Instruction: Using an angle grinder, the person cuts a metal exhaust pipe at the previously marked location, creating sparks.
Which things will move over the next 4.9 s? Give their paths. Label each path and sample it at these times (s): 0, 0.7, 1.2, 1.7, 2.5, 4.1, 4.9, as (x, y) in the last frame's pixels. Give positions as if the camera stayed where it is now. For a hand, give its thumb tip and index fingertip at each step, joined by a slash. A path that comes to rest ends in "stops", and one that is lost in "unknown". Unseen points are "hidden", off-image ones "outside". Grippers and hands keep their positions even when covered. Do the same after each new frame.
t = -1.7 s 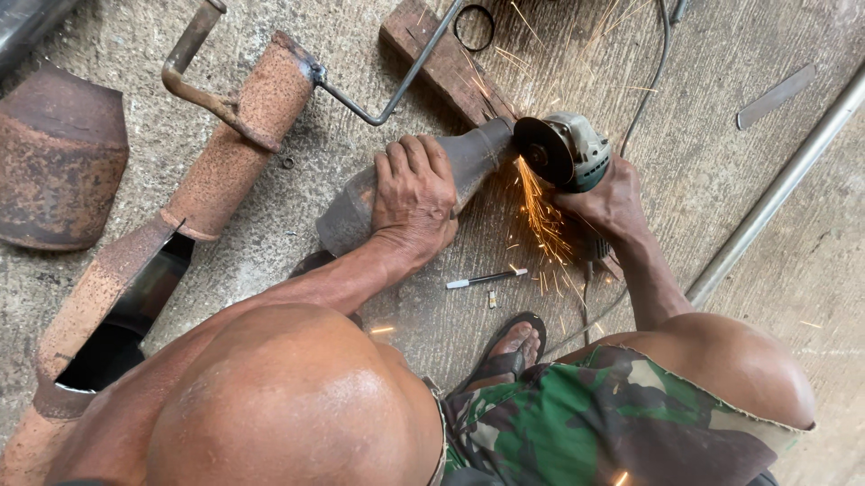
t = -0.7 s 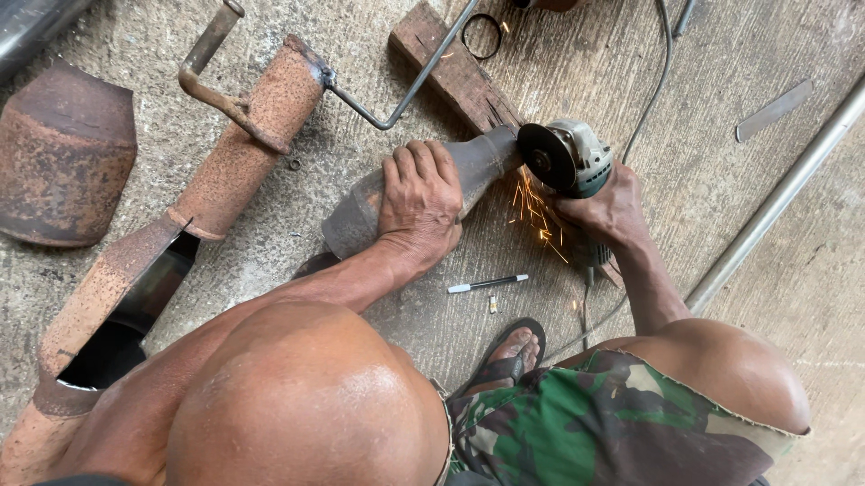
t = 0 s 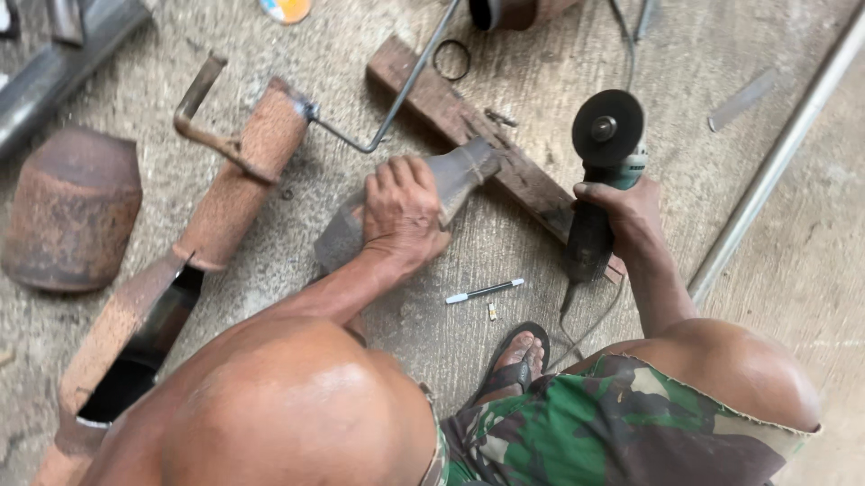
angle grinder: (603, 182) (644, 241) (615, 216) (719, 227) (691, 236) (664, 261) (664, 254)
grey steel catalytic converter: (403, 203) (428, 217) (428, 217) (443, 227) (445, 224) outside outside
left hand: (422, 220)/(409, 163) (593, 328)/(579, 304) (592, 317)/(579, 247) (454, 293)/(413, 239) (450, 291)/(407, 231) (376, 59)/outside (370, 53)/(313, 6)
right hand: (566, 192)/(586, 190) (662, 221)/(627, 216) (798, 280)/(767, 262) (739, 221)/(705, 209) (712, 226)/(703, 254) (683, 253)/(690, 234) (700, 242)/(680, 260)

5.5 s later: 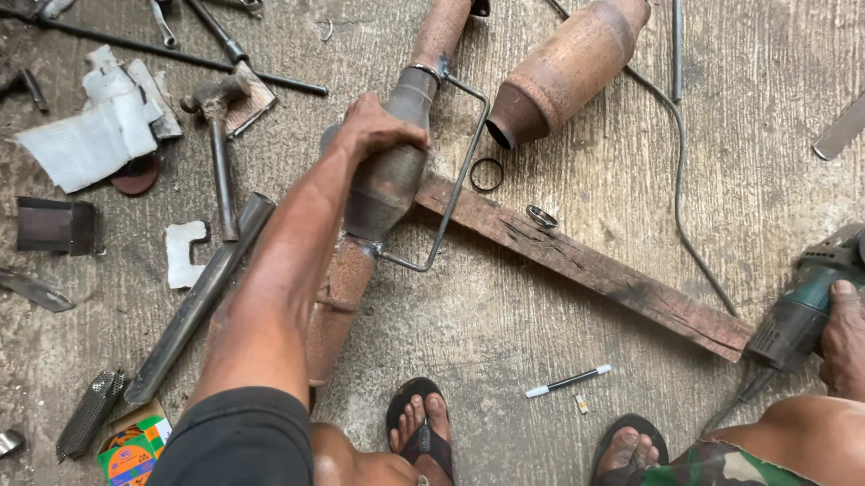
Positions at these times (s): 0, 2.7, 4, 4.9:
angle grinder: (806, 302) (772, 306) stops
grey steel catalytic converter: (392, 159) (383, 156) (371, 157) (371, 154)
left hand: (421, 152)/(387, 120) (342, 251)/(350, 236) (355, 260)/(356, 217) (354, 284)/(354, 230)
right hand: (848, 284)/(843, 287) (611, 228)/(640, 258) (378, 133)/(399, 121) (364, 128)/(400, 109)

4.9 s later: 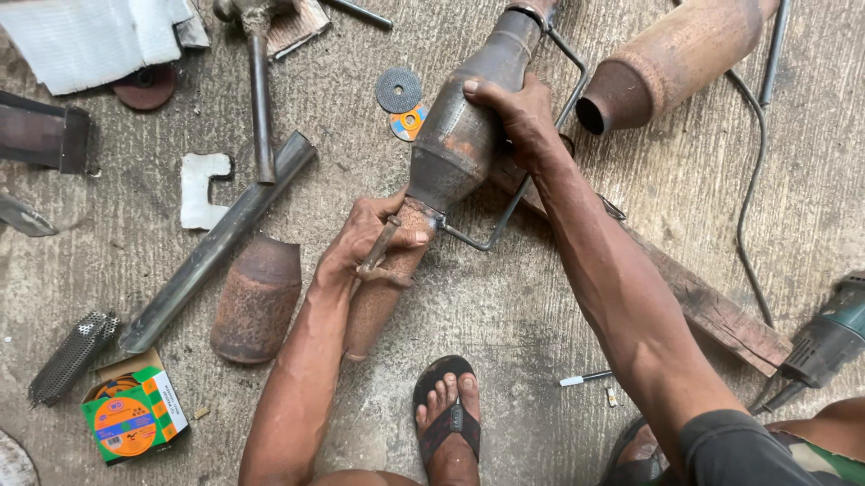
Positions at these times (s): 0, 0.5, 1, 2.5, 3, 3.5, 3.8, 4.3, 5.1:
grey steel catalytic converter: (466, 124) (452, 130) (451, 135) (462, 121) (462, 121) (462, 121) (462, 121) (477, 116) (477, 117)
long rusty exhaust pipe with welded brace rod: (387, 277) (377, 285) (370, 286) (370, 273) (369, 269) (363, 266) (363, 276) (373, 275) (384, 258)
left hand: (422, 267)/(421, 205) (400, 234)/(424, 205) (395, 232)/(385, 254) (415, 180)/(417, 203) (415, 172)/(435, 196) (387, 163)/(412, 187) (306, 202)/(337, 204) (495, 144)/(418, 102) (502, 163)/(444, 112)
right hand: (469, 94)/(494, 76) (458, 90)/(480, 85) (449, 100)/(474, 91) (496, 204)/(495, 198) (486, 198)/(484, 194) (472, 187)/(467, 184) (474, 191)/(470, 190) (479, 191)/(480, 183) (478, 195)/(477, 183)

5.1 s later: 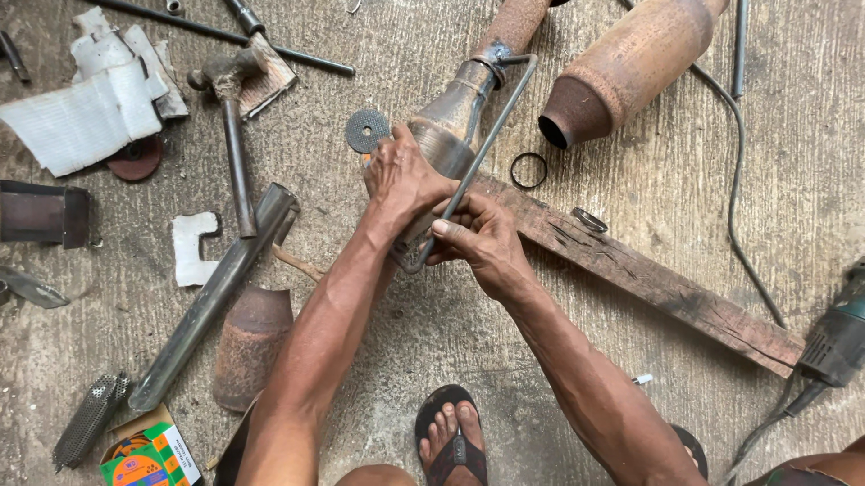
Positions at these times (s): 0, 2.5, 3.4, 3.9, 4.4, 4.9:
grey steel catalytic converter: (435, 151) (420, 173) (420, 173) (420, 173) (428, 178) (433, 160)
long rusty exhaust pipe with welded brace rod: (351, 304) (344, 327) (347, 332) (351, 322) (369, 302) (358, 322)
large rusty catalytic converter: (632, 65) (619, 53) (158, 196) (183, 250) stops
left hand: (467, 192)/(406, 150) (345, 302)/(341, 283) (348, 296)/(339, 286) (363, 292)/(344, 267) (363, 293)/(363, 298) (369, 334)/(355, 322)
right hand: (436, 231)/(437, 218) outside (175, 212)/(189, 176) (512, 174)/(534, 146) (451, 227)/(439, 168) (463, 200)/(396, 159)

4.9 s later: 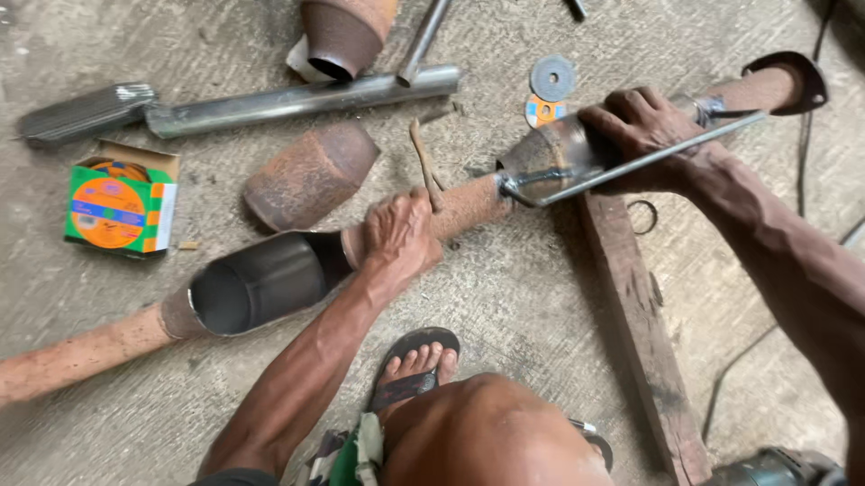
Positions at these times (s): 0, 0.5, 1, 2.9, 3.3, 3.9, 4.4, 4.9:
grey steel catalytic converter: (595, 146) (576, 145) (573, 181) (598, 220) (605, 220) (614, 225) (597, 206) (593, 198)
long rusty exhaust pipe with welded brace rod: (422, 223) (426, 262) (390, 285) (411, 287) (421, 289) (422, 290) (422, 290) (414, 294)
left hand: (422, 239)/(420, 221) (424, 298)/(419, 285) (412, 325)/(392, 309) (411, 330)/(389, 323) (426, 330)/(410, 300) (429, 330)/(412, 298) (429, 329)/(410, 278) (423, 330)/(399, 290)
right hand: (593, 197)/(582, 120) (533, 196)/(524, 124) (548, 217)/(514, 189) (598, 258)/(617, 226) (604, 259)/(625, 228) (629, 269)/(622, 224) (611, 247)/(609, 206) (609, 234)/(606, 200)

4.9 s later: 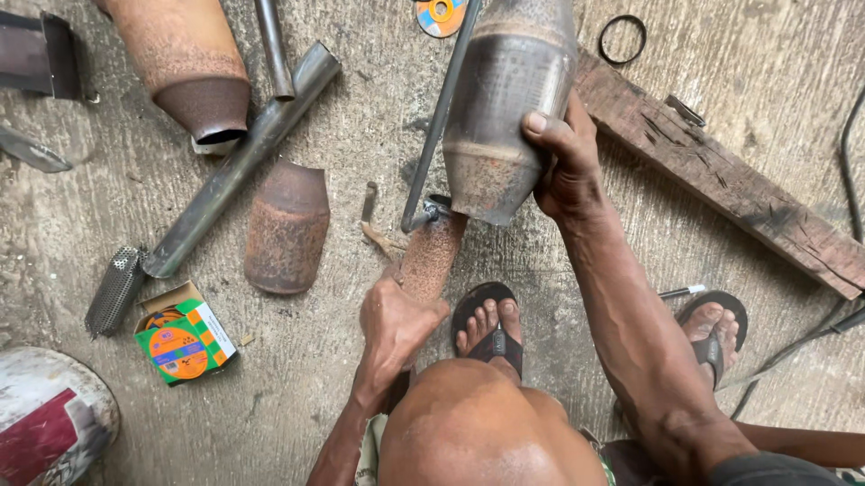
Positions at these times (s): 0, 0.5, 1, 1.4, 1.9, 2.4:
grey steel catalytic converter: (511, 88) (502, 90) (510, 126) (499, 121) (492, 100) (498, 105)
left hand: (443, 311)/(403, 287) (446, 314)/(420, 330) (443, 320)/(416, 306) (452, 325)/(417, 302) (454, 324)/(422, 316) (456, 327)/(417, 309)
right hand: (530, 131)/(526, 79) (503, 127)/(527, 69) (535, 160)/(520, 117) (527, 161)/(506, 105) (527, 137)/(495, 82) (535, 142)/(513, 108)

